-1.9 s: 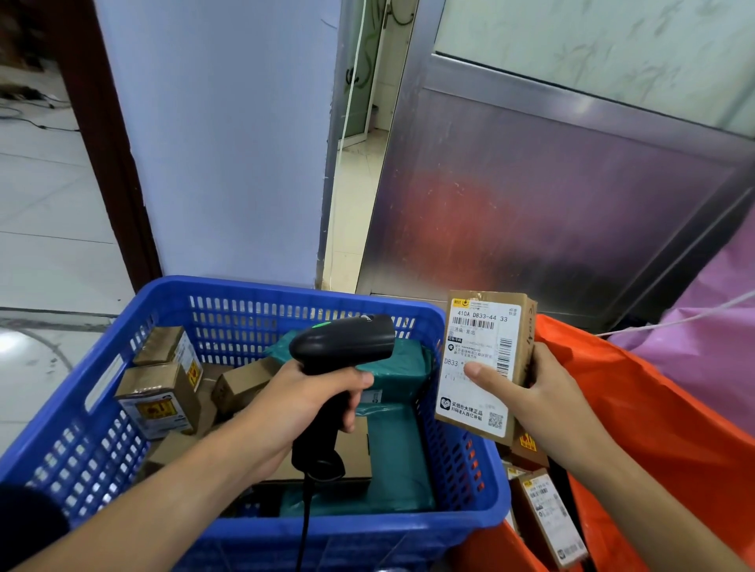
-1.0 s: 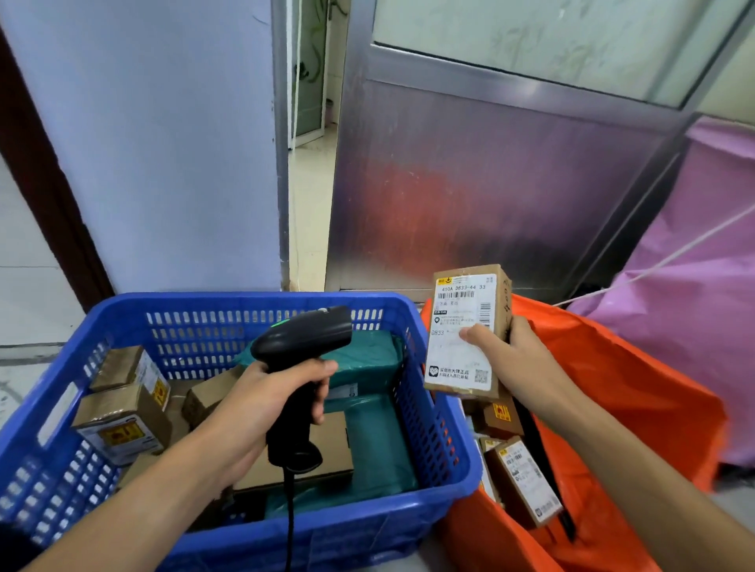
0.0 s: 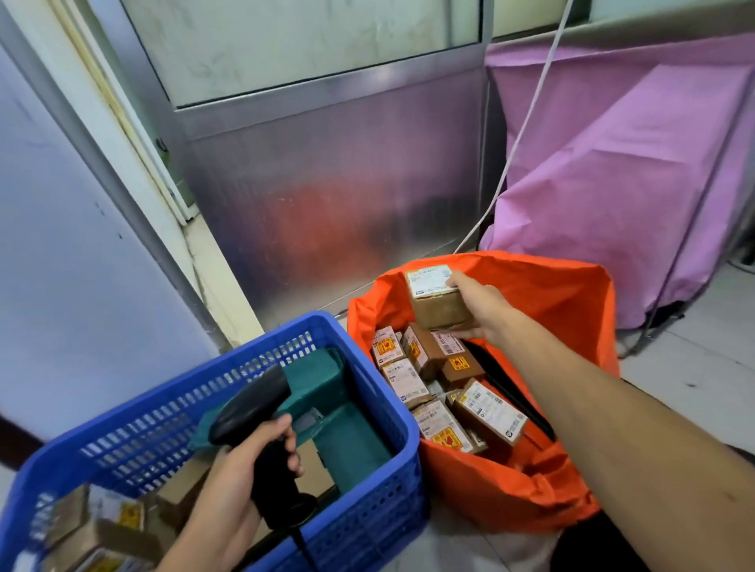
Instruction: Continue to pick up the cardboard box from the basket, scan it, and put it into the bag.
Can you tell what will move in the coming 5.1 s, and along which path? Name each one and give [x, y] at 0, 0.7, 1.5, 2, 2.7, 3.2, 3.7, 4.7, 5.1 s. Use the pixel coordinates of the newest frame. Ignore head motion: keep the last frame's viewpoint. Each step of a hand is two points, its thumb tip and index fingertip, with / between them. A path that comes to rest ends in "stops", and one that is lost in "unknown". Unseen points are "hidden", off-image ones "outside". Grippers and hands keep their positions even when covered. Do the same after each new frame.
black handheld barcode scanner: [262, 439] [322, 426] [333, 414] [328, 412] [281, 407] [225, 438] [134, 455] [81, 463] [102, 457]
small cardboard box with white shipping label: [436, 296] [456, 358] [459, 356] [456, 369] stops
flat cardboard box with 12V4A label and yellow sticker: [307, 474] [307, 474] [307, 474] [307, 474] [307, 474] [307, 474] [307, 474] [266, 501] [269, 498]
left hand: [295, 420]/[292, 432] [354, 414]/[347, 424] [367, 408]/[360, 417] [359, 408]/[354, 414] [306, 391]/[306, 401] [255, 416]/[258, 428] [159, 424]/[171, 438] [105, 429]/[121, 444] [125, 424]/[141, 438]
right hand: [447, 283]/[448, 293] [465, 348]/[478, 359] [463, 359]/[469, 359] [450, 372]/[449, 369] [424, 309]/[436, 324] [365, 320]/[370, 336] [294, 362]/[302, 371] [313, 518]/[295, 452] [320, 505]/[294, 441]

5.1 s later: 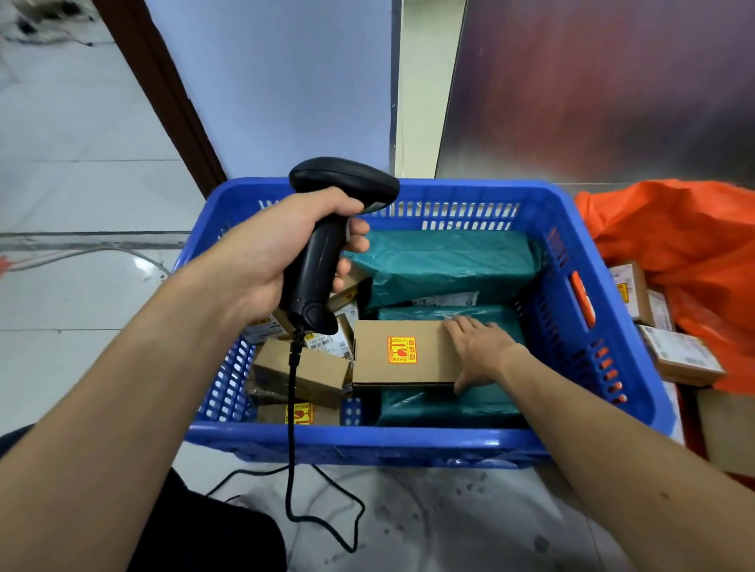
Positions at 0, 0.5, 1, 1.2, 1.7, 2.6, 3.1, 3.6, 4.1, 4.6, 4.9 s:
black handheld barcode scanner: [328, 230] [327, 229] [336, 234] [331, 251] [342, 253] [379, 282] [441, 307] [499, 348] [469, 331] [383, 289] [404, 295]
flat cardboard box with 12V4A label and yellow sticker: [407, 353] [417, 344] [496, 295] [564, 253] [616, 297] [651, 267] outside outside [695, 506] [574, 292] [631, 295]
left hand: [363, 205]/[371, 233] [359, 204]/[366, 227] [371, 218]/[375, 233] [366, 239]/[367, 246] [401, 217]/[384, 226] [436, 240]/[422, 249] [516, 280]/[499, 268] [609, 362]/[547, 339] [567, 313]/[525, 308] [429, 228]/[425, 248] [457, 235]/[449, 253]
right hand: [452, 391]/[447, 314] [449, 396]/[462, 325] [532, 300]/[565, 266] [626, 246]/[628, 265] outside/[678, 308] outside outside outside/[736, 273] outside/[697, 284] [742, 288]/[677, 303] [751, 298]/[690, 275]

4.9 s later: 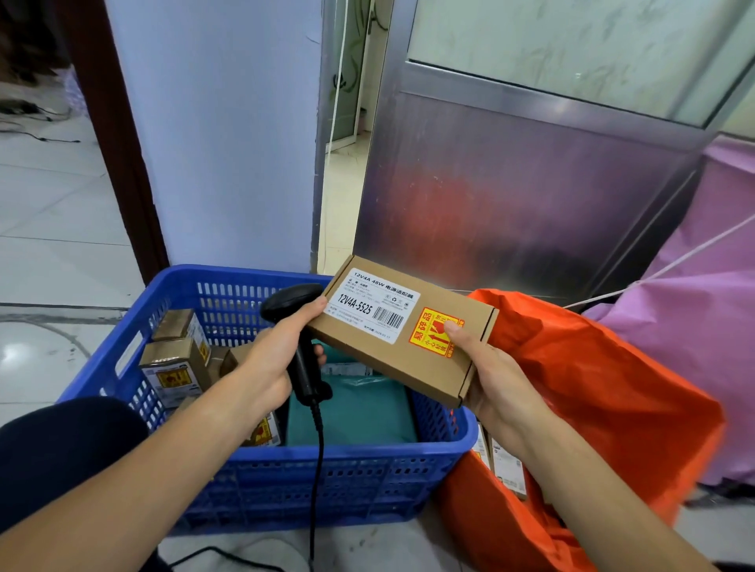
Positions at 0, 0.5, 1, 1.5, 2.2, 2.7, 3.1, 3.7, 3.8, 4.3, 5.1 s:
black handheld barcode scanner: [298, 336] [310, 340] [324, 336] [333, 349] [333, 358] [333, 350] [326, 341] [374, 329] [387, 339] [413, 358] [405, 338]
flat cardboard box with 12V4A label and yellow sticker: [402, 328] [422, 322] [463, 323] [465, 321] [465, 322] [463, 321] [463, 327] [499, 322] [516, 329] [545, 395] [476, 364]
left hand: [328, 300]/[329, 314] [336, 311]/[344, 321] [353, 318]/[362, 329] [375, 343]/[366, 348] [378, 351]/[360, 359] [370, 342]/[364, 348] [359, 340]/[356, 339] [404, 327]/[399, 327] [413, 340]/[413, 338] [436, 361]/[437, 360] [427, 334]/[425, 340]
right hand: [446, 328]/[438, 323] [463, 318]/[462, 312] [488, 318]/[497, 304] [490, 317]/[502, 302] [489, 317]/[501, 303] [494, 313]/[500, 305] [524, 304]/[501, 312] [582, 318]/[564, 316] [595, 333]/[582, 334] [573, 406]/[575, 419] [497, 385]/[493, 382]

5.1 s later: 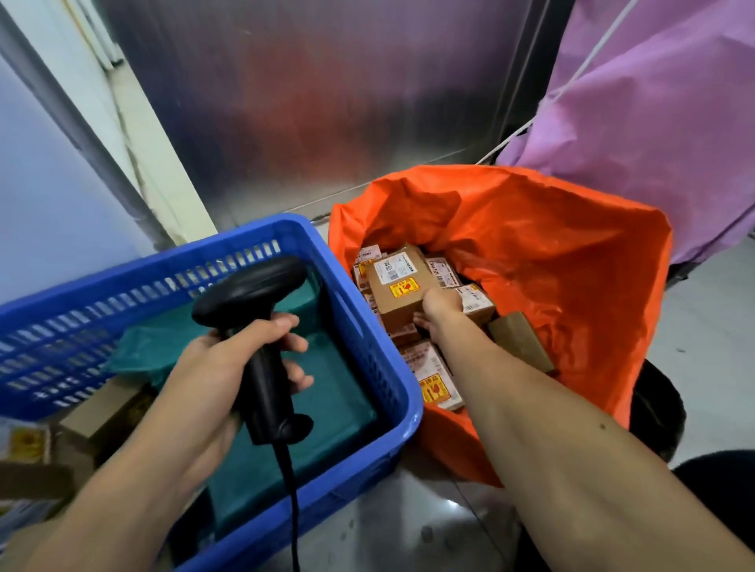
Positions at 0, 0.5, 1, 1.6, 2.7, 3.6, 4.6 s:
black handheld barcode scanner: [258, 342] [229, 332] [52, 351] outside outside outside outside
flat cardboard box with 12V4A label and yellow sticker: [401, 283] [388, 288] [383, 304] stops
taped cardboard box with white shipping label: [36, 545] [36, 545] [36, 545] [36, 545] [89, 543] [96, 439] [80, 456]
left hand: [290, 321]/[298, 321] [256, 307]/[268, 308] [86, 313]/[113, 318] outside outside outside outside/[26, 453]
right hand: [432, 298]/[428, 294] [416, 302]/[416, 298] [342, 229]/[375, 220] [105, 401]/[124, 360] [115, 542]/[121, 483] [121, 419]/[162, 396] outside

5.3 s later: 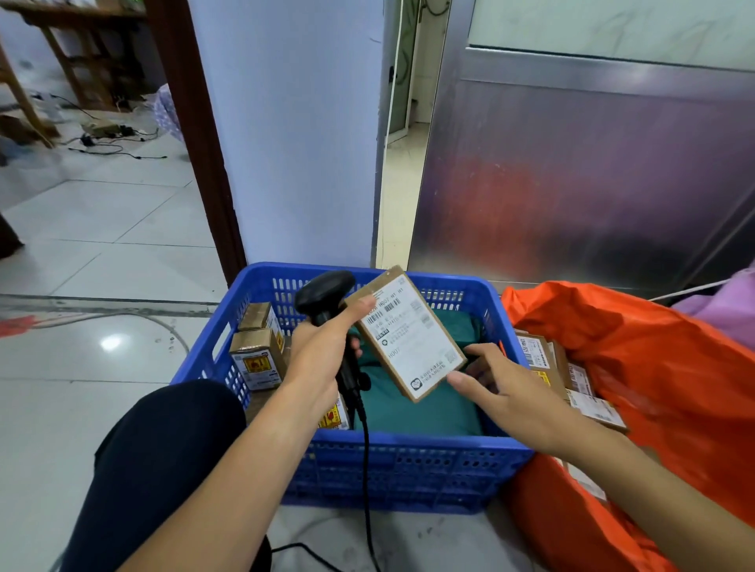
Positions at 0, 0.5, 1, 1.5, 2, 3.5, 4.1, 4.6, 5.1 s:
black handheld barcode scanner: [335, 328] [375, 335] [387, 338] [397, 352] [397, 357] [461, 369] [463, 365] [457, 355] [455, 349]
taped cardboard box with white shipping label: [405, 334] [440, 382] [497, 331] [505, 320] [495, 321] [626, 345] [583, 442] [549, 430] [561, 437]
left hand: [372, 302]/[364, 310] [414, 330]/[409, 332] [406, 332]/[411, 330] [428, 346]/[421, 358] [434, 350]/[428, 359] [497, 364]/[484, 371] [492, 363]/[482, 366] [483, 351]/[476, 357] [481, 343]/[476, 349]
right hand: [449, 375]/[458, 346] [434, 403]/[429, 365] [481, 339]/[493, 324] [486, 328]/[503, 314] [476, 332]/[494, 315] [624, 351]/[612, 349] [596, 439]/[601, 465] [577, 451]/[567, 452] [590, 424]/[582, 427]

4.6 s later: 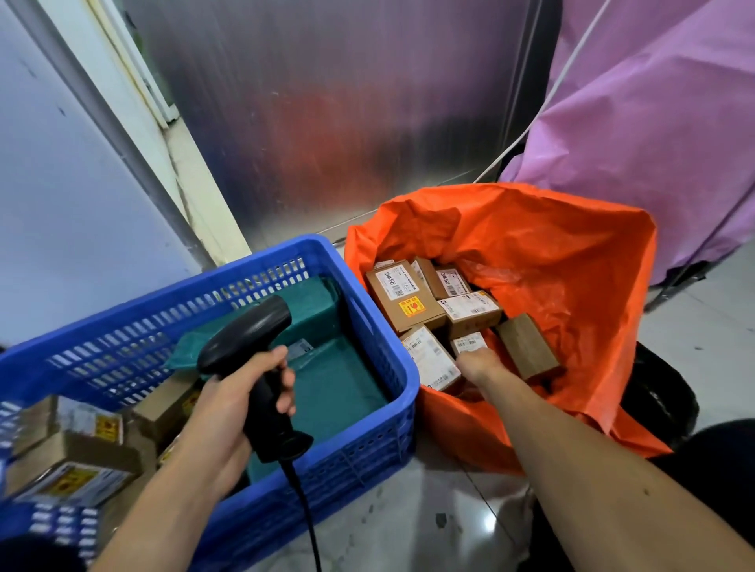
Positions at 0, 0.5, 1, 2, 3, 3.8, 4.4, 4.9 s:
black handheld barcode scanner: [256, 374] [248, 369] [194, 364] outside outside outside [103, 387] [188, 363]
small cardboard box with yellow fragile sticker on its label: [71, 471] [71, 471] [71, 471] hidden [66, 473] [153, 375] [345, 329] [351, 244]
left hand: [286, 351]/[285, 359] [279, 343]/[277, 353] [227, 336]/[226, 346] outside outside outside [136, 356]/[150, 369] [215, 328]/[236, 328]
right hand: [461, 363]/[456, 365] [456, 338]/[454, 342] [370, 288]/[374, 299] [150, 353]/[158, 364] [56, 481]/[38, 441] [156, 391]/[144, 341] [349, 335]/[369, 292] [406, 232]/[402, 230]

